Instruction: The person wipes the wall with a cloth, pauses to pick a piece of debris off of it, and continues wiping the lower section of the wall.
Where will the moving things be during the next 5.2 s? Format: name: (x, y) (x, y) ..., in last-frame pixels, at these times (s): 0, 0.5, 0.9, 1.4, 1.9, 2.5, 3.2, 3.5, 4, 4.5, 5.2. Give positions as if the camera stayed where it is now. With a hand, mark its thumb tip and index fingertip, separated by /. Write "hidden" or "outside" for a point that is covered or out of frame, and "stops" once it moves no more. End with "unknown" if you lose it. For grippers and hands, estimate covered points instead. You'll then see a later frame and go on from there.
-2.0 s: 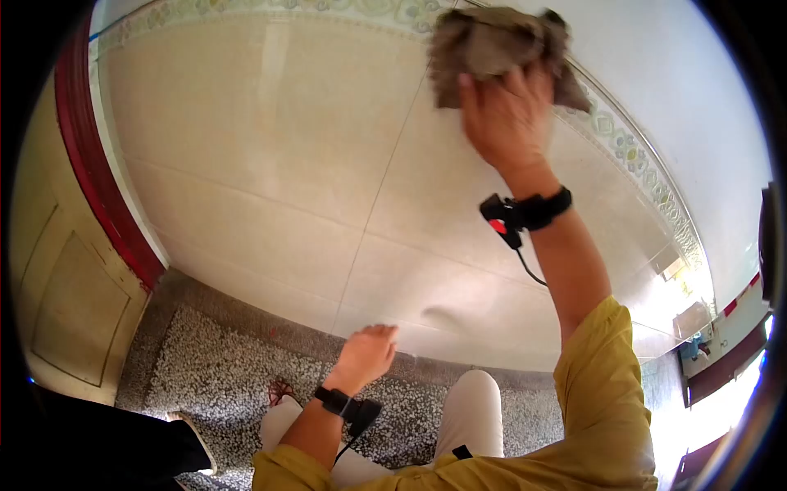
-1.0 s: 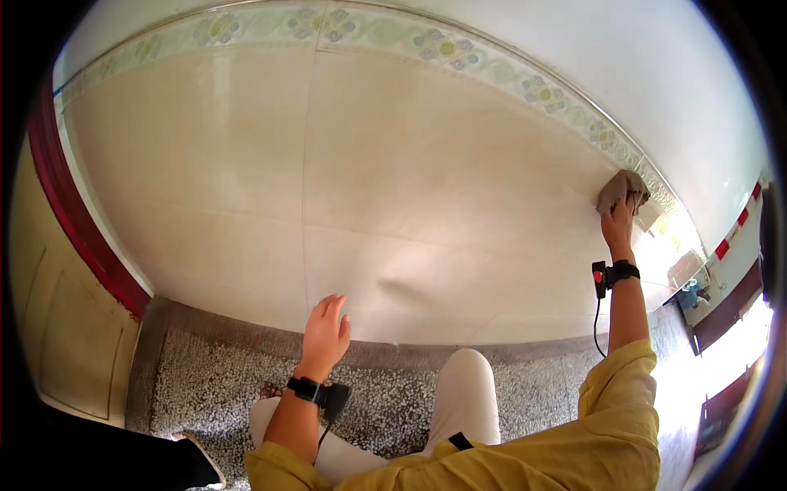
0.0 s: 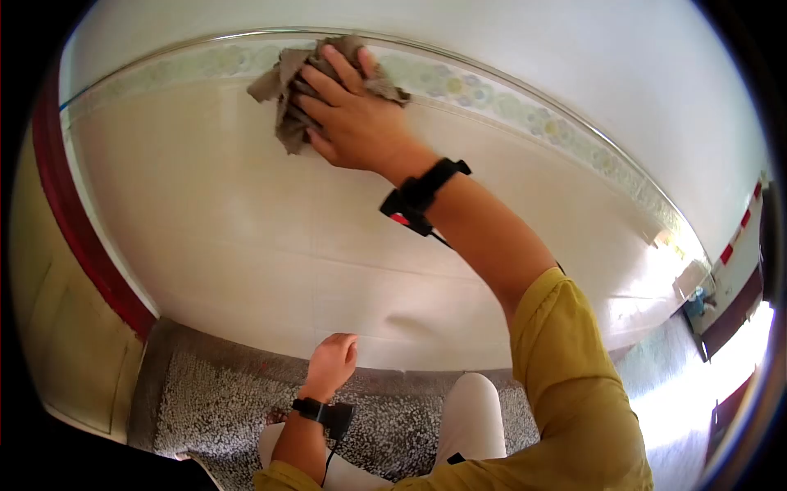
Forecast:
gray-brown cloth: (322, 88) (629, 190) (635, 211) (442, 203) (386, 315) (335, 144) (362, 358) (367, 301) (320, 133) (340, 323) (409, 354)
left hand: (355, 345)/(355, 337) (380, 367)/(379, 362) (380, 373)/(378, 369) (372, 376)/(371, 370) (340, 385)/(339, 381) (352, 383)/(349, 380) (323, 379)/(322, 377) (340, 382)/(338, 380) (347, 378)/(343, 376) (319, 365)/(316, 357) (377, 350)/(378, 334)
right hand: (312, 130)/(305, 98) (613, 193)/(626, 181) (623, 203)/(635, 202) (423, 233)/(425, 218) (392, 331)/(382, 323) (329, 151)/(327, 114) (356, 353)/(353, 357) (382, 282)/(371, 273) (309, 81)/(292, 75) (331, 315)/(326, 316) (415, 317)/(405, 307)

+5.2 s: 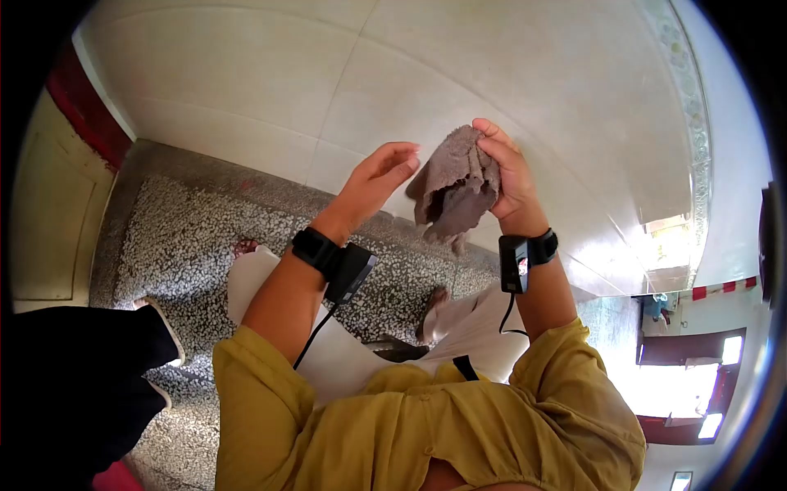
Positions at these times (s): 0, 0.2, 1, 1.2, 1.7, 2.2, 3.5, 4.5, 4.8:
gray-brown cloth: (456, 184) (447, 204) (442, 211) (531, 205) (687, 134) (452, 77) (448, 0) (576, 19) outside
left hand: (415, 166)/(419, 148) (426, 193)/(432, 170) (420, 182)/(415, 186) (389, 221)/(387, 211) (404, 232)/(401, 222) (395, 235)/(389, 226) (378, 249)/(373, 239) (377, 247)/(371, 239) (386, 238)/(381, 229)
right hand: (480, 139)/(469, 123) (468, 158)/(454, 149) (465, 221)/(462, 227) (544, 209)/(537, 201) (673, 115)/(686, 123) (435, 100)/(439, 89) (430, 29)/(423, 7) (541, 39)/(555, 27) (441, 24)/(435, 4)

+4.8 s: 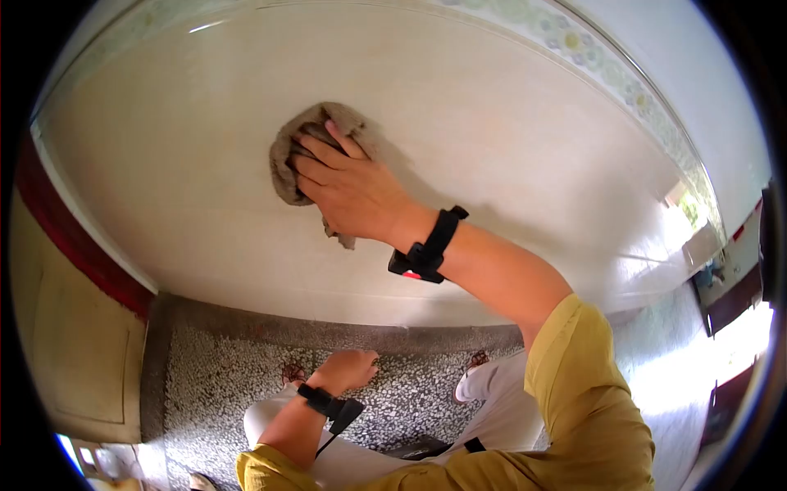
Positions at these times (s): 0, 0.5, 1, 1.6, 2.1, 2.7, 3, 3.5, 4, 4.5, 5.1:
gray-brown cloth: (317, 153) (634, 159) (601, 214) (458, 216) (600, 205) (611, 203) (625, 201) (552, 274) (519, 225) (305, 235) (595, 249)
left hand: (374, 370)/(370, 362) (387, 375)/(385, 365) (390, 370)/(389, 360) (390, 365)/(387, 355) (389, 374)/(386, 365) (395, 371)/(393, 361) (389, 374)/(389, 363) (390, 370)/(390, 358) (384, 370)/(383, 358) (380, 359)/(383, 344) (382, 370)/(379, 361)
right hand: (320, 197)/(307, 180) (608, 152)/(631, 141) (595, 203)/(595, 203) (456, 249)/(456, 234) (587, 213)/(592, 196) (597, 201)/(611, 188) (618, 194)/(636, 188) (552, 271)/(552, 271) (513, 214)/(528, 206) (317, 252)/(310, 240) (600, 236)/(606, 232)

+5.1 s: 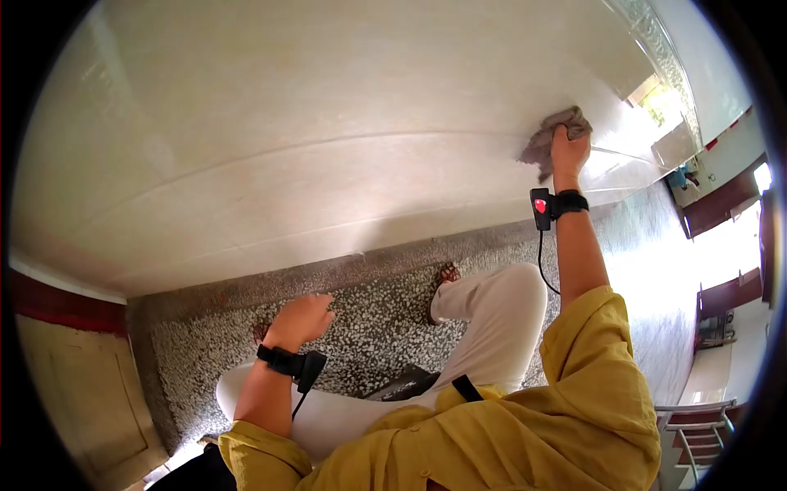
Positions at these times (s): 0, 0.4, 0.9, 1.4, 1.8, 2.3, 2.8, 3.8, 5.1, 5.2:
gray-brown cloth: (556, 139) (366, 83) (303, 271) (302, 235) (331, 252) (376, 273) (288, 249) (275, 239) (267, 200) (254, 160)
left hand: (332, 314)/(327, 305) (330, 308)/(324, 302) (292, 309)/(287, 300) (248, 282)/(247, 279) (306, 279)/(306, 268) (370, 264)/(373, 261) (281, 250)/(271, 241) (296, 236)/(269, 232) (282, 213)/(281, 195) (271, 166)/(269, 143)
right hand: (560, 123)/(568, 119) (352, 83)/(370, 59) (302, 270)/(311, 263) (325, 241)/(315, 244) (337, 212)/(324, 224) (378, 248)/(364, 261) (468, 229)/(455, 235) (473, 228)/(459, 232) (479, 229)/(465, 233) (479, 227)/(464, 232)

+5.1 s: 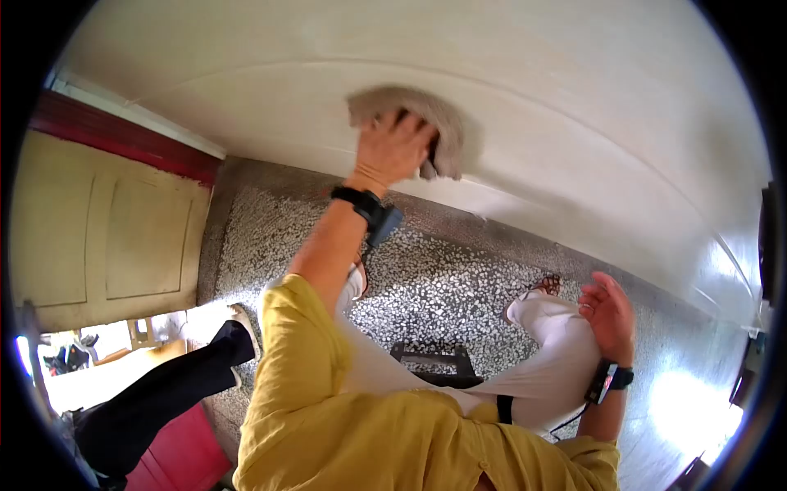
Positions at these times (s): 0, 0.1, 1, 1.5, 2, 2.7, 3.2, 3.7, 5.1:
gray-brown cloth: (408, 123) (406, 72) (529, 151) (407, 144) (574, 153) (663, 213) (617, 209) (551, 185) (550, 322)
left hand: (419, 144)/(426, 125) (427, 88)/(433, 60) (535, 175)/(564, 163) (401, 166)/(427, 157) (569, 170)/(596, 164) (653, 222)/(678, 231) (602, 211)/(627, 218) (547, 190)/(565, 182) (542, 306)/(557, 300)
right hand: (614, 282)/(598, 276) (615, 281)/(598, 274) (622, 290)/(608, 285) (622, 288)/(607, 283) (625, 292)/(609, 288) (633, 299)/(619, 296) (630, 298)/(617, 296) (635, 305)/(623, 303) (563, 332)/(558, 301)

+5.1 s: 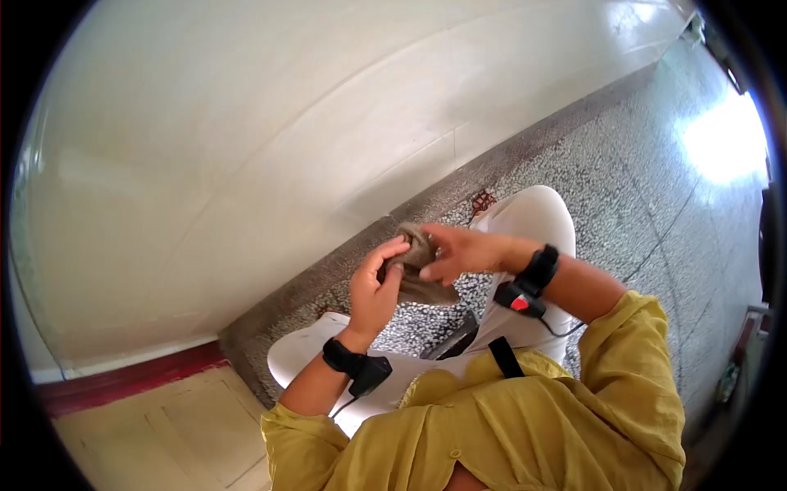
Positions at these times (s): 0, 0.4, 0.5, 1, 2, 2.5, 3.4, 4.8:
gray-brown cloth: (414, 264) (413, 185) (428, 128) (435, 145) (452, 102) (421, 157) (444, 125) (446, 86)
left hand: (395, 261)/(403, 245) (347, 292)/(343, 278) (350, 303)/(347, 291) (348, 277)/(347, 271) (255, 217)/(256, 229) (251, 227)/(254, 230) (265, 244)/(264, 237) (301, 248)/(300, 241)
right hand: (426, 263)/(413, 241) (430, 179)/(430, 169) (441, 126)/(446, 115) (442, 122)/(451, 116) (446, 96)/(444, 86) (422, 139)/(418, 157) (448, 104)/(452, 97) (446, 66)/(469, 55)

